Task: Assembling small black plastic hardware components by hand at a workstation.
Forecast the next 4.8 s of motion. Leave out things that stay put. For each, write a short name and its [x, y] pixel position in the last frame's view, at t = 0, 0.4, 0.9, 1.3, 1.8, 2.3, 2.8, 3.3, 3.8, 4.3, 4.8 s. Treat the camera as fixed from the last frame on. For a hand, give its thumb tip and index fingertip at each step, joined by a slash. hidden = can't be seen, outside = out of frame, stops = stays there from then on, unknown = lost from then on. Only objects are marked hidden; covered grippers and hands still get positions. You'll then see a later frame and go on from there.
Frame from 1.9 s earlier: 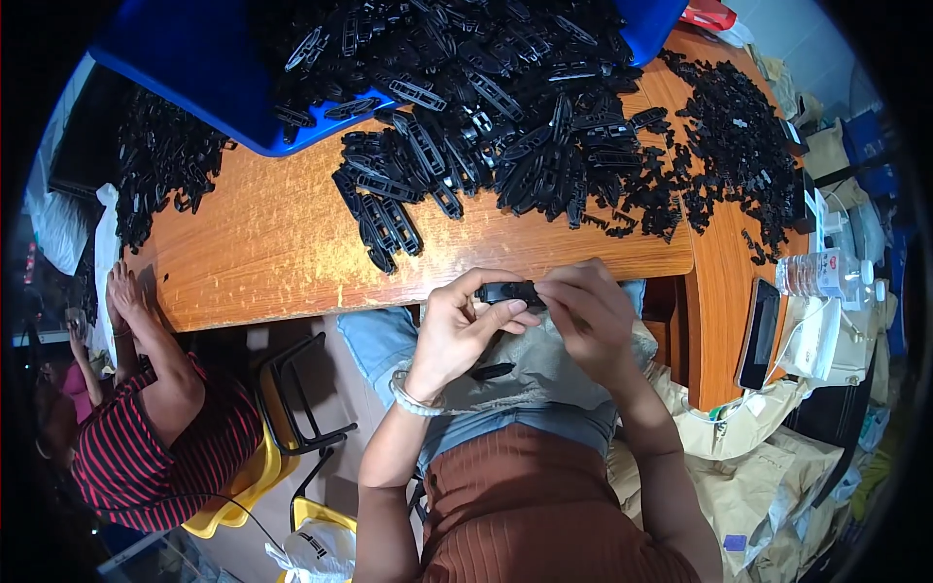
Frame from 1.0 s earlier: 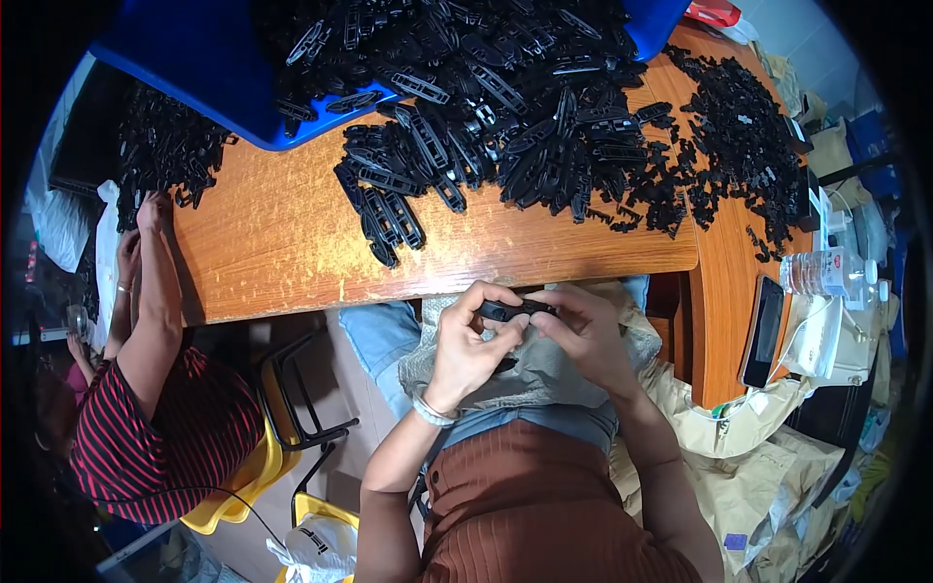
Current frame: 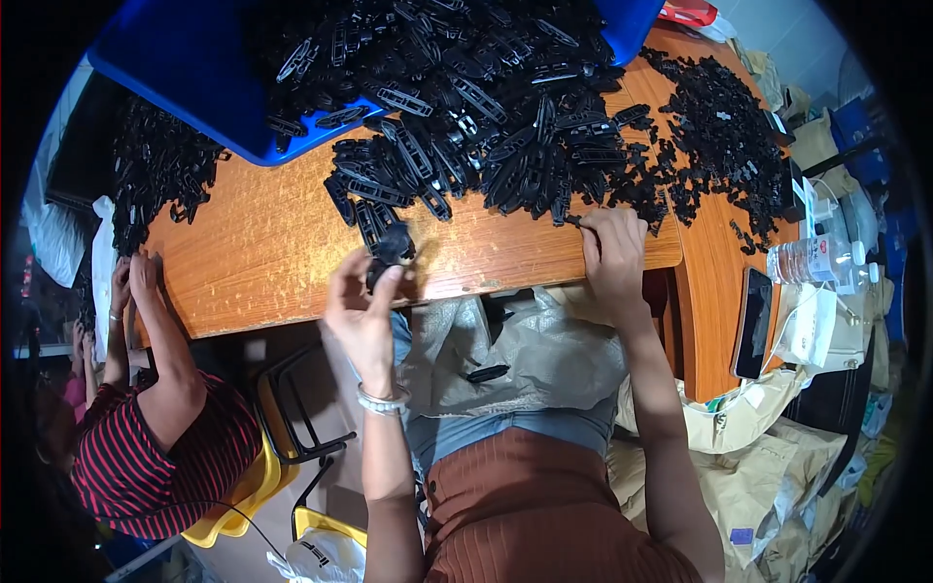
black oblong plastic housing: [388, 255] [482, 275] [500, 303] [499, 299] [506, 309] hidden hidden hidden hidden hidden hidden
black oblong plastic housing: [369, 226] [369, 226] [369, 226] [369, 226] [369, 226] [362, 233] [473, 286] [498, 306] [511, 344] hidden hidden
black oblong plastic housing: [393, 230] [393, 230] [393, 230] [393, 230] [393, 230] [393, 230] [393, 230] [393, 230] [393, 230] [405, 266] [500, 300]
small black plastic insert: [577, 220] [599, 225] [504, 288] hidden hidden hidden hidden hidden hidden hidden hidden
small black plastic insert: hidden hidden hidden hidden hidden [603, 227] [576, 257] [520, 298] hidden hidden hidden
small black plastic insert: hidden hidden hidden hidden hidden hidden hidden hidden hidden [594, 224] [517, 296]
left hand: [384, 267]/[361, 252] [482, 290]/[472, 266] [518, 313]/[497, 257] [512, 313]/[512, 289] [506, 315]/[512, 298] [361, 243]/[346, 225] [487, 305]/[469, 280] [510, 321]/[508, 295] [445, 289]/[457, 274] [417, 277]/[403, 260] [510, 313]/[502, 290]
right hand: [587, 230]/[588, 223] [602, 236]/[603, 222] [532, 294]/[519, 279] [538, 307]/[520, 294] [530, 319]/[529, 297] [616, 230]/[614, 221] [590, 256]/[577, 240] [544, 308]/[537, 292] [545, 328]/[540, 314] [605, 232]/[606, 225] [544, 303]/[541, 290]

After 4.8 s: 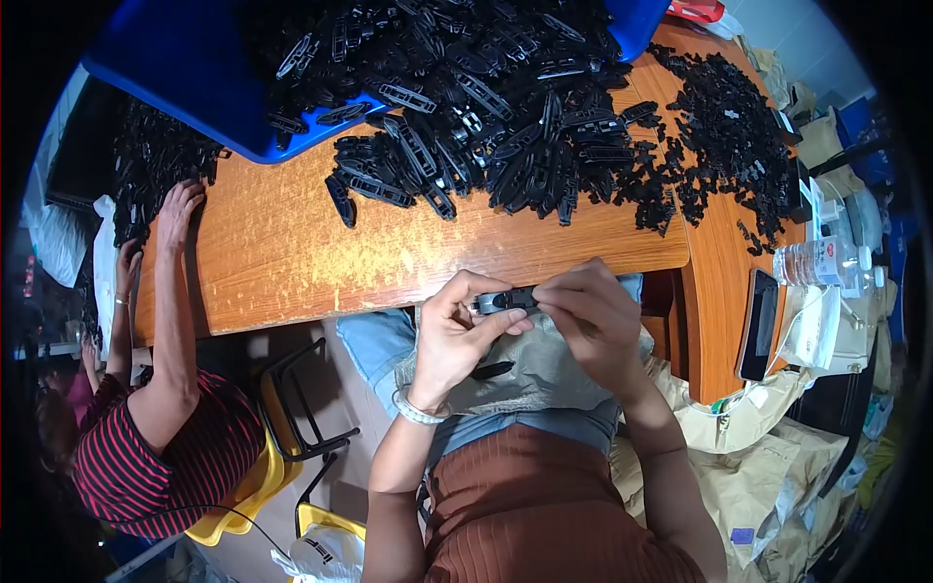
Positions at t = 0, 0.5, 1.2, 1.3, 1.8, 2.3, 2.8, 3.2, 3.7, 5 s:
black oblong plastic housing: hidden hidden hidden hidden [448, 262] [486, 293] [499, 315] [499, 313] hidden hidden
black oblong plastic housing: hidden hidden hidden hidden [386, 228] [386, 228] [386, 228] [386, 228] [382, 227] [524, 306]
small black plastic insert: hidden hidden hidden hidden [636, 201] [540, 259] [517, 305] hidden hidden hidden
left hand: [515, 314]/[507, 291] [502, 316]/[495, 301] [438, 191]/[407, 155] [462, 212]/[430, 172] [440, 278]/[448, 246] [495, 310]/[474, 299] [505, 330]/[502, 295] [503, 328]/[506, 309] [398, 236]/[375, 222] [527, 317]/[528, 298]
right hand: [550, 304]/[548, 292] [527, 319]/[524, 297] [645, 200]/[650, 195] [639, 200]/[644, 196] [639, 200]/[640, 190] [556, 273]/[553, 262] [537, 313]/[536, 301] [535, 324]/[530, 303] [597, 258]/[596, 255] [548, 317]/[545, 291]

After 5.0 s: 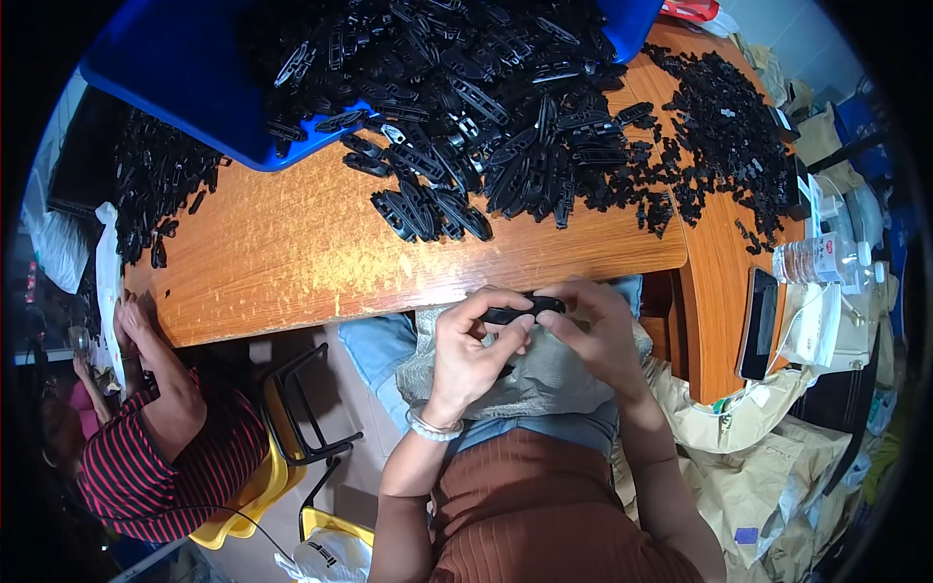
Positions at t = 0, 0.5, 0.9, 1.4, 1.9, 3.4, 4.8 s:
black oblong plastic housing: [420, 213] [415, 213] [403, 230] [501, 294] [518, 306] hidden hidden
black oblong plastic housing: [442, 213] [442, 213] [442, 213] [442, 213] [442, 213] [518, 291] hidden
black oblong plastic housing: [465, 214] [465, 214] [465, 214] [465, 214] [465, 214] [465, 214] [447, 230]
small black plastic insert: hidden hidden [592, 191] [523, 290] hidden hidden hidden
left hand: [525, 320]/[526, 301] [437, 218]/[398, 198] [414, 239]/[400, 223] [504, 306]/[502, 278] [523, 317]/[521, 299] [516, 309]/[504, 272] [451, 274]/[455, 243]
right hand: [546, 320]/[543, 294] [604, 214]/[608, 204] [597, 197]/[599, 182] [549, 291]/[544, 276] [539, 325]/[534, 293] [541, 292]/[531, 277] [626, 208]/[625, 204]

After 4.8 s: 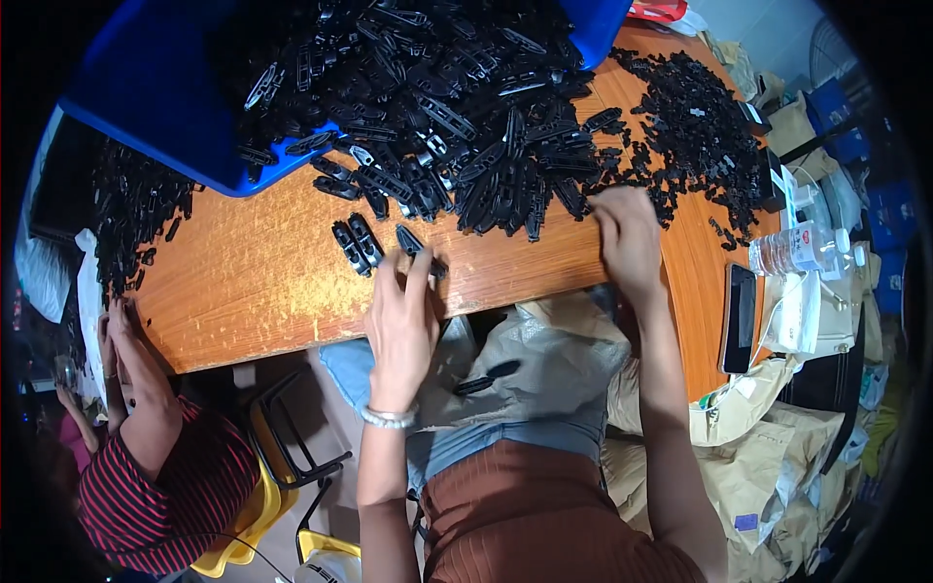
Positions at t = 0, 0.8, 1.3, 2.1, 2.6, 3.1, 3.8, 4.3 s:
black oblong plastic housing: [418, 251] [471, 306] [476, 312] hidden hidden hidden hidden hidden
black oblong plastic housing: [366, 240] [366, 240] [366, 240] [367, 240] [446, 275] [471, 308] hidden hidden
small black plastic insert: hidden [513, 282] [499, 303] hidden hidden hidden hidden hidden
small black plastic insert: hidden hidden hidden [592, 217] [562, 228] [500, 295] hidden hidden
left hand: [426, 292]/[428, 262] [487, 314]/[473, 283] [487, 322]/[485, 304] [379, 252]/[355, 247] [465, 295]/[434, 249] [488, 315]/[481, 294] [345, 247]/[327, 254] [354, 257]/[351, 263]
right hand: [597, 215]/[595, 211] [534, 288]/[529, 276] [513, 310]/[514, 298] [600, 217]/[600, 212] [577, 239]/[565, 229] [521, 296]/[516, 286] [608, 218]/[604, 210] [615, 160]/[615, 151]

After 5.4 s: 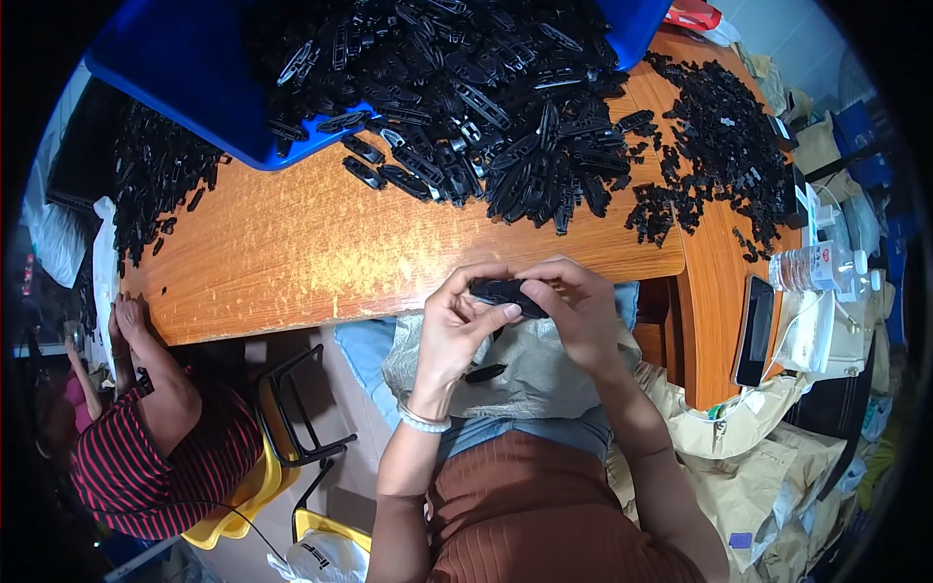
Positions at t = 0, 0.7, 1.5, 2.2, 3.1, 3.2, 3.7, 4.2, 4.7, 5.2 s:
black oblong plastic housing: hidden hidden [447, 225] [513, 271] [514, 290] [507, 303] [513, 311] [514, 313] hidden hidden
black oblong plastic housing: hidden hidden hidden [431, 260] [431, 260] [431, 260] [431, 260] [431, 260] [431, 260] [410, 258]
small black plastic insert: hidden hidden hidden [564, 240] [532, 281] [531, 292] [530, 306] hidden hidden hidden
left hand: [510, 305]/[497, 263] [506, 311]/[510, 303] [445, 209]/[416, 177] [489, 281]/[499, 256] [525, 305]/[519, 276] [524, 306]/[509, 280] [523, 321]/[520, 292] [519, 328]/[519, 307] [478, 319]/[471, 306] [403, 269]/[405, 266]
right hand: [529, 285]/[523, 276] [534, 316]/[529, 291] [655, 139]/[655, 134] [576, 246]/[567, 227] [552, 282]/[547, 273] [554, 291]/[551, 284] [551, 307]/[552, 299] [547, 322]/[542, 298] [573, 315]/[568, 297] [652, 168]/[657, 163]

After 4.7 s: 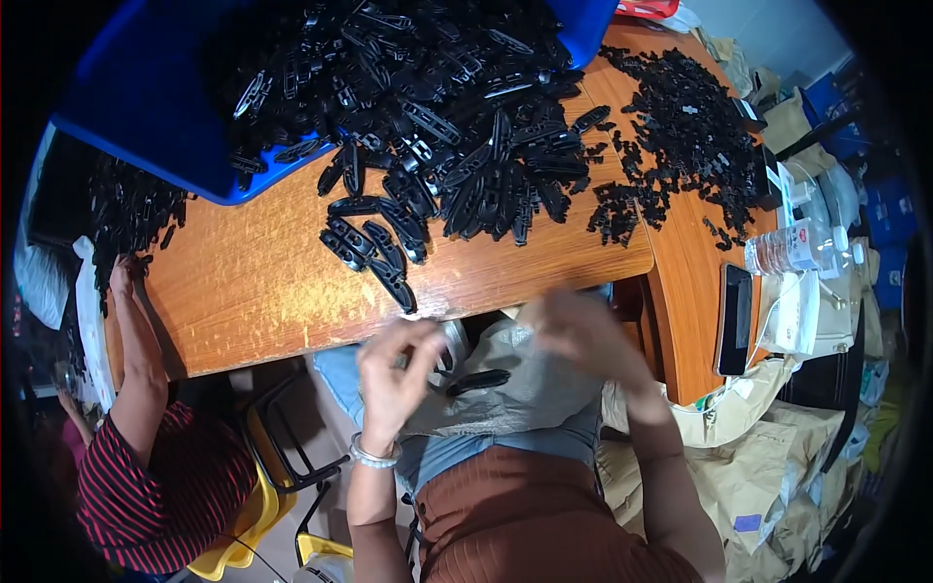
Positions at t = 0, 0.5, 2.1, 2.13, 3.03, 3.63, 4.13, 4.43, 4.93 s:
black oblong plastic housing: [394, 286] [371, 285] hidden hidden hidden hidden hidden hidden hidden
black oblong plastic housing: [343, 251] [343, 251] [341, 253] [340, 254] [450, 278] [430, 304] [438, 306] [460, 295] [479, 297]
left hand: [443, 339]/[436, 326] [366, 295]/[368, 292] [351, 255]/[337, 248] [353, 256]/[337, 250] [452, 288]/[444, 273] [439, 312]/[427, 298] [442, 316]/[432, 301] [464, 306]/[456, 287] [482, 309]/[475, 287]
right hand: [541, 326]/[534, 308] [614, 165]/[619, 160] [623, 145]/[624, 143] [626, 136]/[628, 134] [501, 236]/[499, 233] [461, 252]/[459, 245] [539, 212]/[540, 192] [559, 220]/[551, 192] [548, 267]/[542, 252]

